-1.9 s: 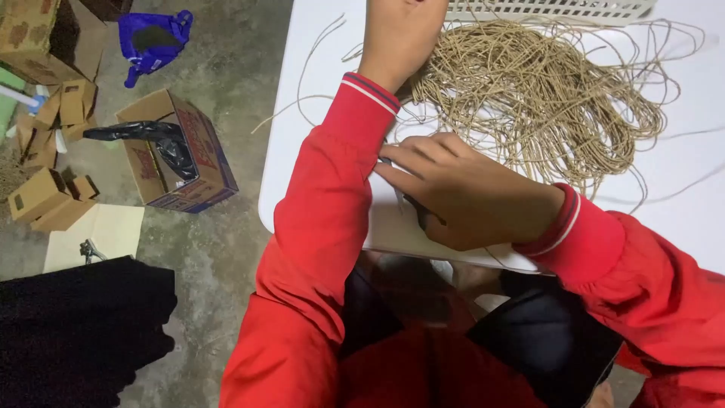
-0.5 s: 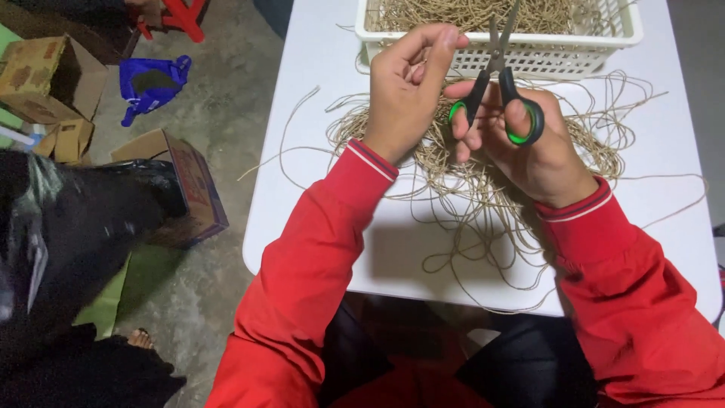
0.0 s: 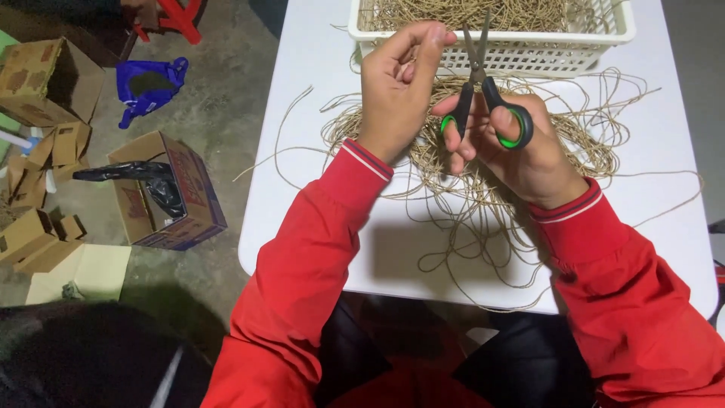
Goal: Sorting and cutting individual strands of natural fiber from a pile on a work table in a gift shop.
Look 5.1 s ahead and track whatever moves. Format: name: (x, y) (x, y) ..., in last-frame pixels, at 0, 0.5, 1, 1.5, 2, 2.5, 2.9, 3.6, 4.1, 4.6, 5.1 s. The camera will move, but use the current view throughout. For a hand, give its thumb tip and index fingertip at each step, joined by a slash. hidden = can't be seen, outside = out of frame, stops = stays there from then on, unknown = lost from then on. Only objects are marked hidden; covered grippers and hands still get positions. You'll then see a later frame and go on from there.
black and green scissors: (477, 83) (478, 85) (502, 67) (500, 71) (475, 222) (410, 243) (410, 251) (424, 261) stops
small bunch of tan fiber strands: (457, 43) (457, 43) (473, 41) (481, 43) (423, 28) (398, 19) (395, 49) (363, 3) (323, 29) (293, 36) (304, 41)
left hand: (439, 34)/(453, 39) (442, 37)/(456, 38) (465, 53)/(473, 60) (470, 55)/(478, 56) (418, 20)/(439, 19) (390, 6)/(410, 15) (385, 0)/(405, 11) outside outside outside outside
right hand: (491, 115)/(437, 111) (499, 114)/(440, 115) (530, 89)/(458, 93) (507, 101)/(462, 94) (476, 240)/(460, 230) (433, 257)/(444, 247) (436, 278)/(429, 267) (433, 110)/(434, 109) (645, 18)/(623, 50) (555, 111)/(524, 155) (467, 146)/(469, 158)

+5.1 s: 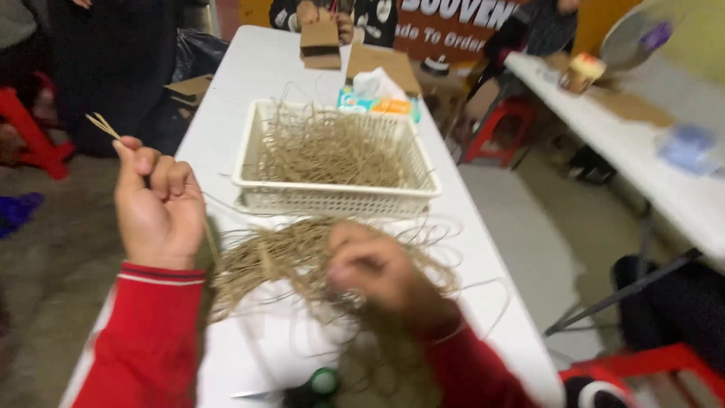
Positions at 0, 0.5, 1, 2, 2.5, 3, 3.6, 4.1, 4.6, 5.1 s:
small bunch of tan fiber strands: (187, 187) (172, 189) (205, 195) (213, 193) (223, 215) (241, 213) (318, 196) (329, 197) (332, 198) (334, 200)
left hand: (118, 144)/(129, 142) (104, 148)/(112, 142) (149, 140)/(165, 139) (159, 146)/(168, 148) (169, 150)/(180, 151) (210, 152)/(227, 159) (315, 193)/(324, 202) (320, 199)/(332, 204) (324, 200)/(333, 205) (326, 201)/(336, 208)
right hand: (330, 273)/(335, 284) (549, 173)/(539, 205) (287, 223)/(299, 228) (287, 387)/(317, 397) unknown

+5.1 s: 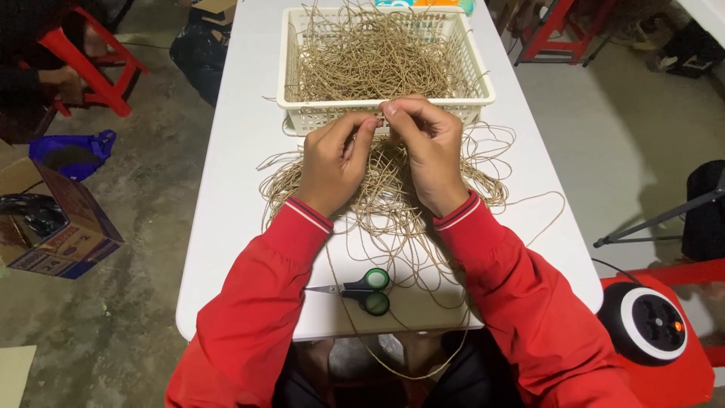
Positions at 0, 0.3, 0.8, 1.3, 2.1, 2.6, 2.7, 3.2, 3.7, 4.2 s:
left hand: (371, 119)/(382, 125) (373, 121)/(383, 125) (379, 126)/(382, 124) stops

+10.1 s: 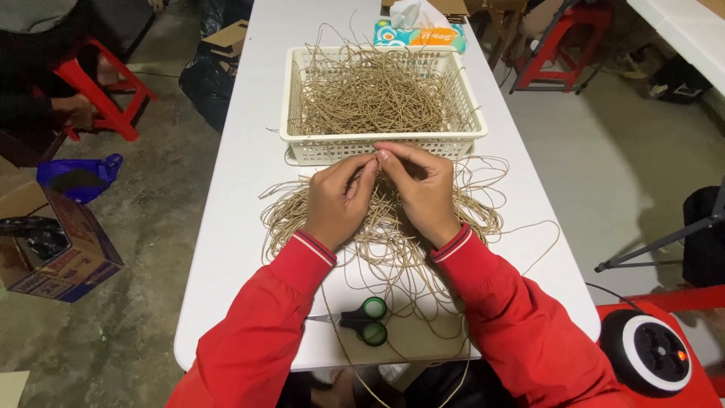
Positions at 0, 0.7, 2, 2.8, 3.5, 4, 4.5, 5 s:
small bunch of tan fiber strands: (377, 158) (374, 159) (384, 155) (404, 141) (437, 139) (448, 134) (438, 137) (429, 117)
left hand: (373, 163)/(382, 160) (374, 164)/(382, 160) (373, 163)/(382, 160) (376, 169)/(391, 178) (377, 193)/(389, 207) (358, 188)/(364, 209) (333, 182)/(338, 202) (318, 137)/(324, 149)
right hand: (379, 151)/(374, 142) (376, 153)/(372, 144) (393, 146)/(387, 133) (439, 113)/(428, 112) (511, 88)/(493, 93) (544, 86)/(531, 85) (547, 95)/(533, 94) (539, 100)/(527, 100)

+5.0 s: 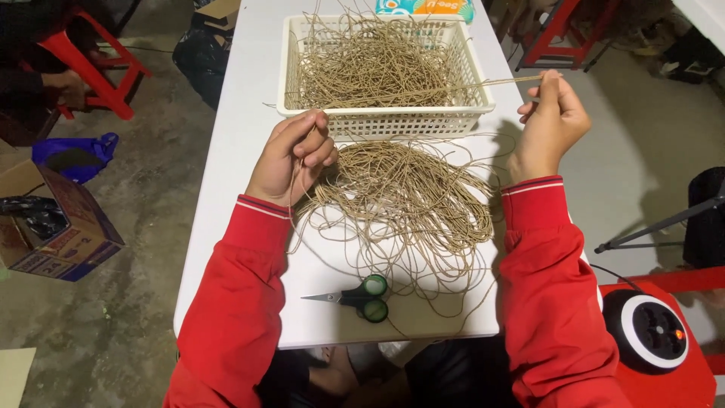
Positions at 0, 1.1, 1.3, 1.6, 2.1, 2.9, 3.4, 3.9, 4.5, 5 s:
small bunch of tan fiber strands: (433, 93) (436, 95) (440, 100) (442, 117) (438, 124) (436, 97) stops
left hand: (315, 114)/(322, 127) (316, 119)/(329, 127) (320, 126)/(332, 142) (333, 155)/(341, 178) (325, 167)/(330, 191) (281, 108)/(285, 125) (280, 106)/(288, 122) stops
right hand: (550, 75)/(537, 75) (561, 76)/(548, 75) (564, 76)/(553, 74) (557, 80)/(547, 77) (558, 86)/(548, 84) (593, 89)/(579, 83) (598, 90)/(581, 85) (594, 88)/(577, 84) stops

